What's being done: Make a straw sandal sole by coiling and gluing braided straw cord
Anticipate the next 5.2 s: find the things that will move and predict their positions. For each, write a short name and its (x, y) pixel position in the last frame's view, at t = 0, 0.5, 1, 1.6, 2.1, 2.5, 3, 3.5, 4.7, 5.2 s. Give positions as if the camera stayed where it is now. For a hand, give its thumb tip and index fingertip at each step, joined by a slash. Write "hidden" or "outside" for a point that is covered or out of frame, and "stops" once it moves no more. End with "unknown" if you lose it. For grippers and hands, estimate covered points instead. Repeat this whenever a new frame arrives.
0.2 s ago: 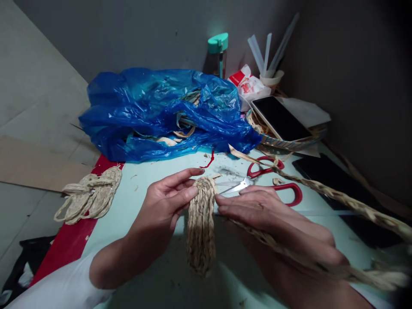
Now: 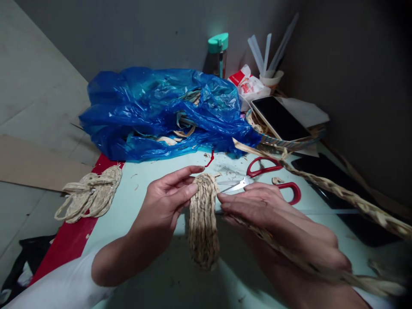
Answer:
coiled straw sole with braided cord: (203, 221) (206, 217) (208, 218) (225, 195) (273, 191) (313, 168) (287, 195) (284, 200) (293, 232) (267, 201)
left hand: (204, 183)/(203, 169) (207, 181)/(204, 164) (205, 178)/(203, 161) (212, 156)/(207, 137) (241, 148)/(235, 128) (231, 149)/(227, 127) (254, 215)/(264, 139) (232, 193)/(266, 143) (239, 208)/(292, 184) (224, 188)/(255, 162)
right hand: (233, 221)/(223, 214) (232, 212)/(224, 214) (230, 212)/(221, 200) (243, 204)/(241, 170) (246, 205)/(312, 146) (288, 182)/(332, 132) (265, 212)/(312, 160) (268, 225)/(293, 163) (357, 154)/(335, 133) unknown

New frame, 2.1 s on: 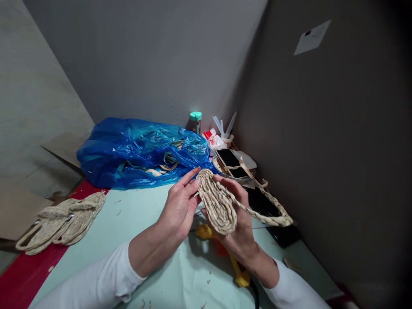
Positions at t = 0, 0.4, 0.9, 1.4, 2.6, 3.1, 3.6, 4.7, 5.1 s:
coiled straw sole with braided cord: (217, 203) (228, 188) (219, 201) (217, 203) (222, 220) (212, 206) (198, 178) (192, 165) (199, 171)
left hand: (203, 179)/(201, 168) (196, 178)/(196, 167) (207, 217)/(212, 175) (197, 205)/(211, 177) (201, 216)/(222, 197) (194, 204)/(208, 186) (187, 185)/(188, 164) (190, 176)/(183, 163) (194, 183)/(189, 168)
right hand: (204, 211)/(226, 179) (220, 195)/(232, 174) (210, 211)/(221, 183) (210, 216)/(217, 185) (240, 183)/(237, 174) (274, 167)/(265, 166) (274, 168)/(266, 169) (223, 197)/(219, 185) (211, 201)/(200, 192)

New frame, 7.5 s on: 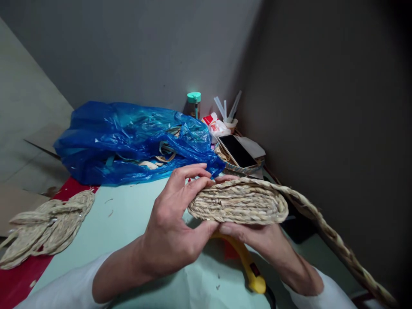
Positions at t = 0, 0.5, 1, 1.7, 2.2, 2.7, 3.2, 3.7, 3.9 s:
coiled straw sole with braided cord: (238, 202) (260, 196) (282, 227) (275, 219) (268, 214) (266, 214) (265, 202) (269, 199) (270, 200)
left hand: (208, 209)/(215, 184) (207, 198)/(206, 156) (185, 165)/(189, 164) (210, 190)/(215, 198) (227, 206)/(231, 208) (231, 210)/(211, 239) (224, 192)/(213, 210) (224, 186)/(210, 202) (218, 185)/(212, 203)
right hand: (216, 225)/(215, 186) (254, 222)/(247, 174) (335, 282)/(259, 199) (301, 250)/(249, 197) (285, 242)/(244, 190) (288, 240)/(241, 189) (275, 229)/(252, 180) (278, 224)/(260, 177) (277, 225)/(262, 177)

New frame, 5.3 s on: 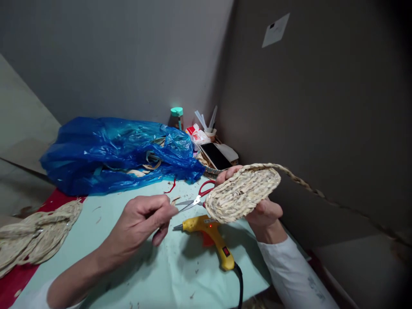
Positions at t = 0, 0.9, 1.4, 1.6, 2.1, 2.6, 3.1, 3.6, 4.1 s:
coiled straw sole with braided cord: (243, 193) (203, 194) (214, 193) (221, 192) (226, 198) (210, 207) (199, 195) (197, 207) (206, 225)
right hand: (258, 206)/(233, 175) (212, 206)/(193, 178) (224, 202)/(205, 182) (228, 201)/(208, 180) (236, 206)/(215, 185) (212, 229)/(197, 188) (191, 222)/(186, 179) (217, 183)/(215, 179) (213, 176)/(211, 169)

